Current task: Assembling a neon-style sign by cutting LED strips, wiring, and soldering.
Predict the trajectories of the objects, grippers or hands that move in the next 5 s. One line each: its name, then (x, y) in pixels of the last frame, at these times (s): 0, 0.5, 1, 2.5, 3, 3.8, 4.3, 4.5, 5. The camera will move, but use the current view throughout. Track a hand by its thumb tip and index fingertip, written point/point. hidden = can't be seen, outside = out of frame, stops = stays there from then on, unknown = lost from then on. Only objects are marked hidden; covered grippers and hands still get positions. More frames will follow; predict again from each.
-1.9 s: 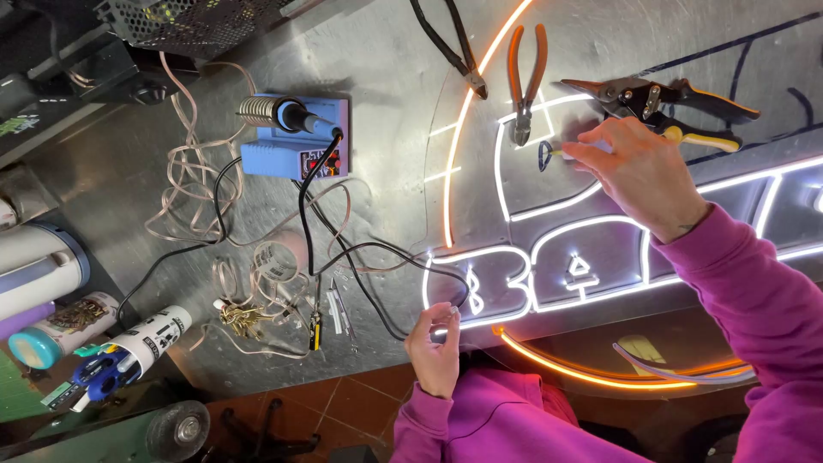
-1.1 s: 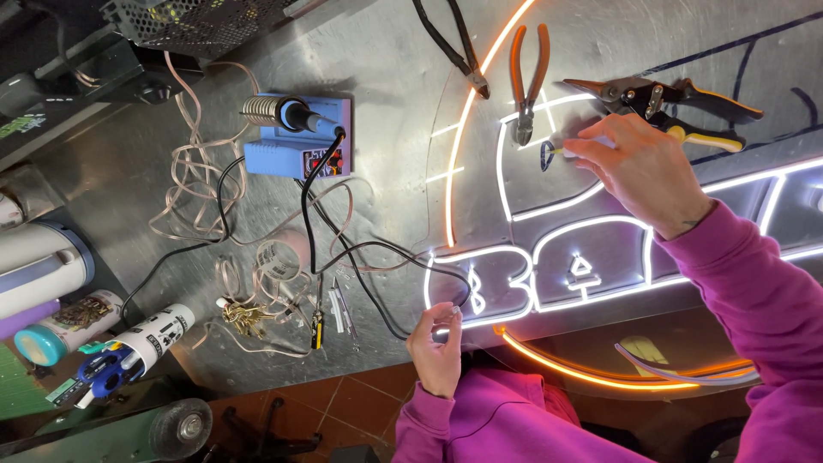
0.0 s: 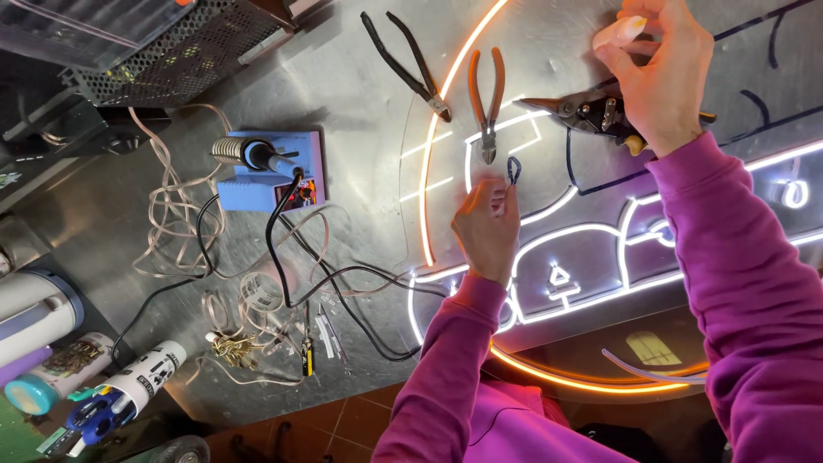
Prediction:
left hand: (511, 190)/(504, 189) (514, 178)/(508, 177) (511, 171)/(508, 174) (498, 175)/(504, 174) (499, 177)/(504, 176) (501, 182)/(504, 179) (451, 301)/(448, 295) (439, 364)/(427, 388) (345, 395)/(346, 397)
right hand: (605, 49)/(624, 12) (636, 55)/outside (559, 155)/(566, 134) (509, 171)/(516, 145) (507, 172)/(513, 148) (512, 176)/(519, 154) (543, 180)/(544, 166) (560, 196)/(552, 199) (462, 325)/(461, 328)

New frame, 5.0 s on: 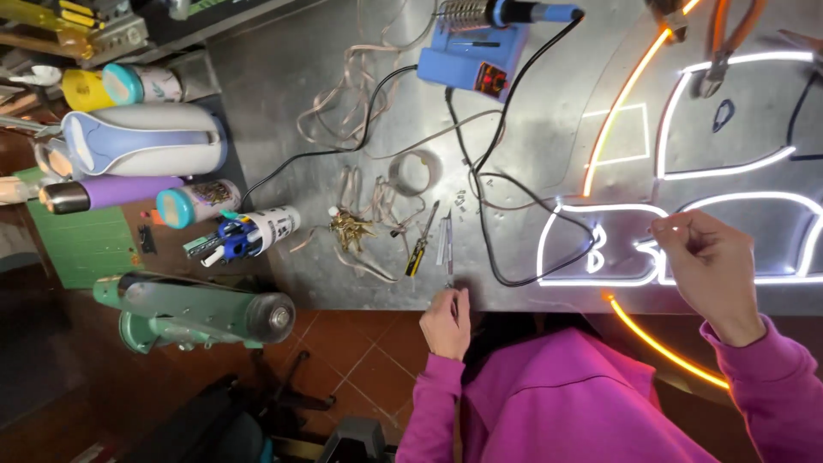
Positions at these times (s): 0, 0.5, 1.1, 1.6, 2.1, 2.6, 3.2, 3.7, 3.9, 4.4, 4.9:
slim metal craft knife: (450, 244) (450, 244) (459, 244) (458, 243) (509, 292) (505, 291) stops
short white LED strip piece: (441, 242) (441, 242) (434, 255) (440, 255) (473, 282) (484, 273) stops
left hand: (464, 293)/(460, 298) (433, 268)/(424, 257) (426, 276)/(419, 263) (435, 271)/(430, 263) (469, 294)/(468, 289) (477, 286)/(475, 285) stops
right hand: (659, 230)/(656, 233) (510, 318)/(515, 310) (448, 269)/(459, 260) (452, 265)/(459, 253) (507, 307)/(506, 291) (501, 304)/(489, 287) (502, 309)/(488, 289) (501, 310)/(489, 292) (497, 310)/(483, 291) stops

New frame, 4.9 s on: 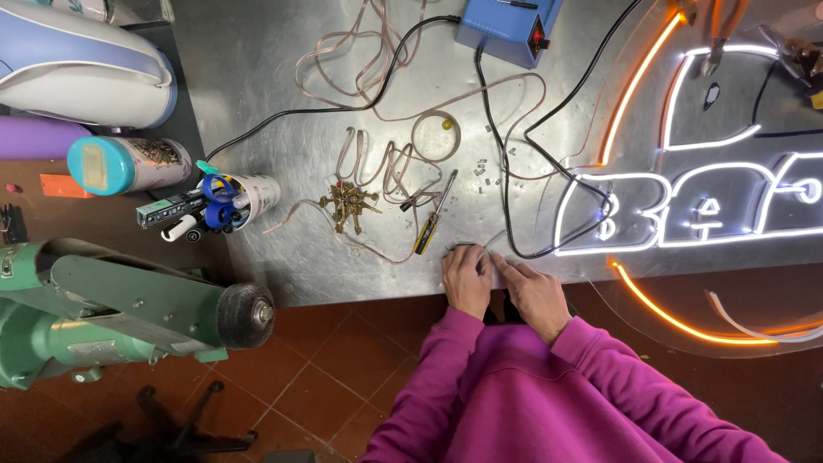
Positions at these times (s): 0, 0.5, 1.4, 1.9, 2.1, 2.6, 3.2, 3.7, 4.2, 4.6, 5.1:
slim metal craft knife: (502, 261) (505, 259) (502, 260) (500, 259) (507, 259) (574, 275) (645, 285) (652, 271) (659, 289) (674, 289) (663, 292)
short white LED strip piece: (487, 247) (490, 245) (490, 245) (486, 250) (496, 259) (527, 286) (555, 270) (583, 255) (591, 260) (602, 266) (614, 262)
left hand: (483, 255)/(484, 252) (485, 254)/(485, 252) (483, 256)/(484, 252) (481, 257)/(482, 248) (483, 274)/(481, 257) (535, 291)/(534, 276) (611, 294)/(616, 271) (593, 260)/(600, 260) (642, 272)/(607, 262) (654, 275)/(618, 267) (659, 278)/(629, 265)
right hand: (507, 277)/(489, 257) (509, 272)/(492, 258) (505, 272)/(497, 265) (507, 273)/(492, 257) (513, 272)/(504, 251) (545, 283)/(538, 280) (614, 287)/(624, 295) (672, 288)/(645, 258) (669, 305)/(647, 291) (673, 303)/(678, 286) (669, 292)/(648, 318)

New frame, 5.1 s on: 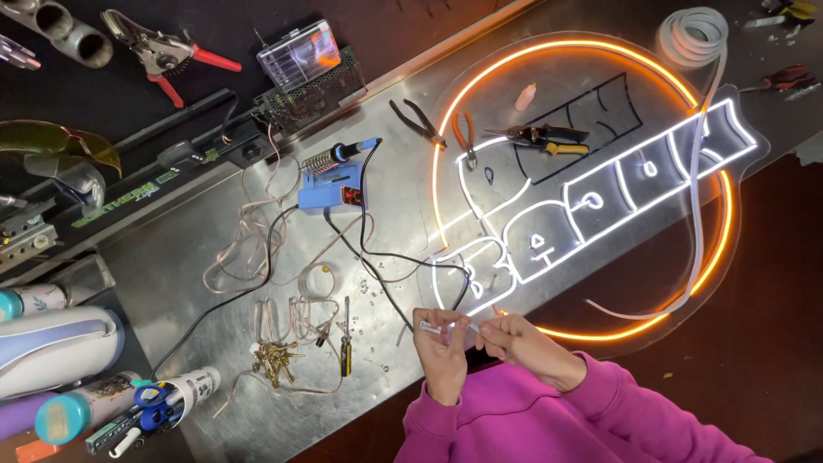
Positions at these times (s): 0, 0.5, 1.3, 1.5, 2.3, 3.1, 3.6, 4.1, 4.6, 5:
slim metal craft knife: (478, 329) (478, 329) (485, 337) (482, 341) (478, 350) (483, 338) (495, 330) (492, 349) (497, 365) (496, 368)
short white LED strip piece: (432, 329) (429, 336) hidden hidden hidden hidden (468, 346) (467, 351) (475, 362) (477, 366)
left hand: (466, 322)/(440, 326) (460, 330)/(434, 334) (467, 346)/(465, 333) (466, 350)/(466, 342) (463, 358)/(465, 351) (482, 353)/(491, 361) (461, 344)/(485, 364) (471, 355)/(479, 348) (476, 365)/(483, 371) (480, 366)/(487, 372)
right hand: (481, 327)/(480, 352) (480, 337)/(479, 335) (495, 341)/(488, 331) (494, 343)/(493, 335) (490, 352)/(489, 351) (481, 349)/(486, 345) (514, 329)/(503, 333) (499, 355)/(508, 368) (502, 371)/(514, 381) (496, 373)/(515, 384)

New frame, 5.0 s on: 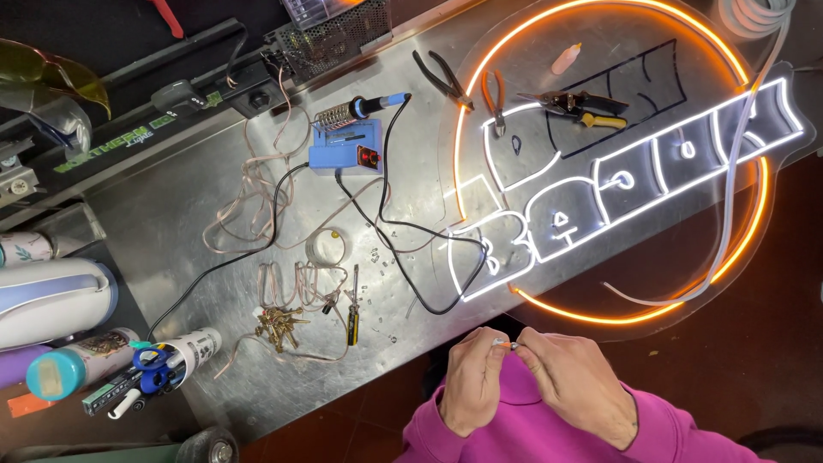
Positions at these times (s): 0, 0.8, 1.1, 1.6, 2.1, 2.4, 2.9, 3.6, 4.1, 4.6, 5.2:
slim metal craft knife: (517, 345) (530, 340) (534, 339) (539, 335) (541, 327) (538, 322) (539, 322) (568, 333) (611, 322) (659, 307) (623, 314)
short white LED strip piece: (500, 343) (519, 339) (525, 337) (532, 333) (540, 324) (535, 320) (539, 318) (576, 331) (618, 319) (628, 329) (622, 348)
left hand: (504, 344)/(510, 350) (522, 339)/(526, 337) (527, 338)/(531, 336) (539, 339)/(544, 344) (546, 327)/(547, 331) (541, 323)/(544, 324) (546, 322)/(548, 328) (581, 335)/(583, 334) (620, 325)/(620, 329) (640, 334)/(633, 338) (636, 353)/(635, 335)
right hand: (517, 351)/(535, 362) (536, 344)/(551, 355) (539, 343)/(552, 350) (539, 338)/(554, 345) (544, 333)/(557, 335) (541, 329)/(555, 331) (541, 325)/(556, 333) (575, 340)/(585, 340) (609, 345)/(616, 322) (630, 331)/(630, 331) (622, 351)/(634, 355)

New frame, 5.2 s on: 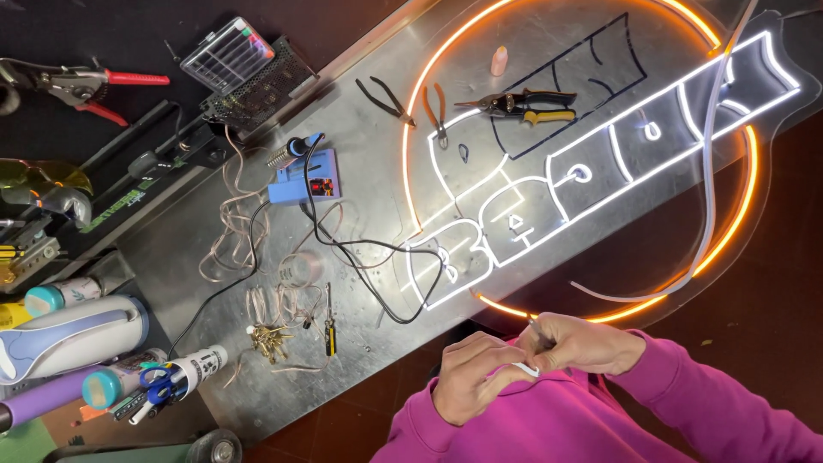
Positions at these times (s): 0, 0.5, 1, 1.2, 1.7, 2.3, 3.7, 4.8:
slim metal craft knife: (539, 332) (527, 359) (506, 333) (503, 336) (501, 342) (497, 349) (437, 319) (456, 338)
short white LED strip piece: (526, 369) (509, 361) (477, 338) (476, 338) (482, 342) (482, 350) (341, 349) (413, 335)
left hand: (532, 376)/(525, 359) (511, 357)/(510, 348) (487, 340)/(483, 333) (487, 340)/(482, 331) (492, 344)/(485, 333) (491, 352)/(481, 345) (353, 330)/(340, 313) (418, 336)/(420, 318)
right hand: (531, 370)/(551, 373) (511, 341)/(497, 346) (526, 348)/(495, 320) (519, 354)/(490, 325) (534, 357)/(492, 330) (517, 364)/(486, 336) (432, 329)/(424, 313) (439, 331)/(430, 331)

